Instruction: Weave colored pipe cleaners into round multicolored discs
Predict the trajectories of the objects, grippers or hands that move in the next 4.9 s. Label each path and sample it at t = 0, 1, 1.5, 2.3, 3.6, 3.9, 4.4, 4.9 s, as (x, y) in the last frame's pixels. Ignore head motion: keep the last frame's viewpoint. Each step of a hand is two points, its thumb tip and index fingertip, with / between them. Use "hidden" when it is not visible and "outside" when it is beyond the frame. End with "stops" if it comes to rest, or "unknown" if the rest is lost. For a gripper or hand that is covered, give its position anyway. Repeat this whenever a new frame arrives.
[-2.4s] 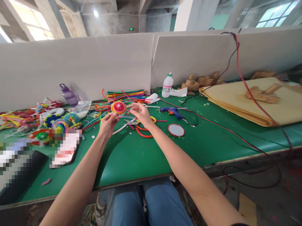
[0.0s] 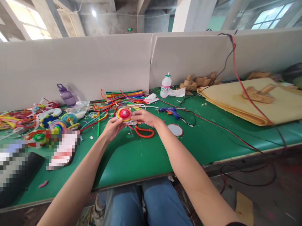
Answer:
round multicolored pipe cleaner disc: (124, 114) (118, 111) stops
blue hot glue gun: (170, 111) (170, 111) (170, 111) (165, 100) (144, 104) stops
left hand: (123, 118)/(125, 118) (119, 114)/(119, 114) (119, 115)/(118, 116) stops
right hand: (130, 118)/(135, 120) (130, 112)/(128, 114) (168, 100)/(170, 103) (165, 106)/(170, 103) (149, 112)/(148, 107) stops

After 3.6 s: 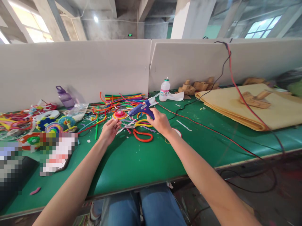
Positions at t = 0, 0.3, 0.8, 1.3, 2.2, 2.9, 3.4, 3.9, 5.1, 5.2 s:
round multicolored pipe cleaner disc: (120, 115) (119, 114) (119, 114) (119, 114) (99, 111) (109, 110) (105, 110) (113, 111) (123, 117) (123, 117)
blue hot glue gun: (143, 108) (143, 108) (143, 108) (143, 108) (165, 114) (165, 116) stops
left hand: (118, 119)/(116, 119) (118, 119)/(116, 119) (118, 118)/(116, 119) (118, 118)/(116, 120) (99, 114)/(97, 117) (108, 114)/(105, 117) (104, 113)/(102, 117) (111, 116)/(110, 117) (118, 119)/(118, 119) (118, 119)/(118, 119)
right hand: (148, 115)/(147, 111) (148, 115)/(147, 111) (148, 115)/(148, 110) (149, 115)/(149, 110) (165, 115)/(171, 116) (151, 117)/(150, 119) (141, 126)/(141, 128) unknown

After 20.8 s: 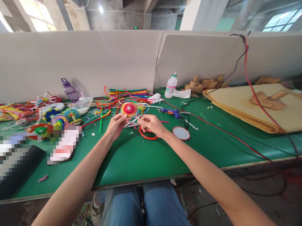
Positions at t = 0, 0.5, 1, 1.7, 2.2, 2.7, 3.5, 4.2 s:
right hand: (137, 121)/(141, 124) (138, 116)/(137, 124) (138, 121)/(140, 125) (138, 118)/(136, 123) (138, 122)/(142, 122) (139, 120)/(140, 122) (142, 118)/(143, 119) (146, 110)/(149, 120)

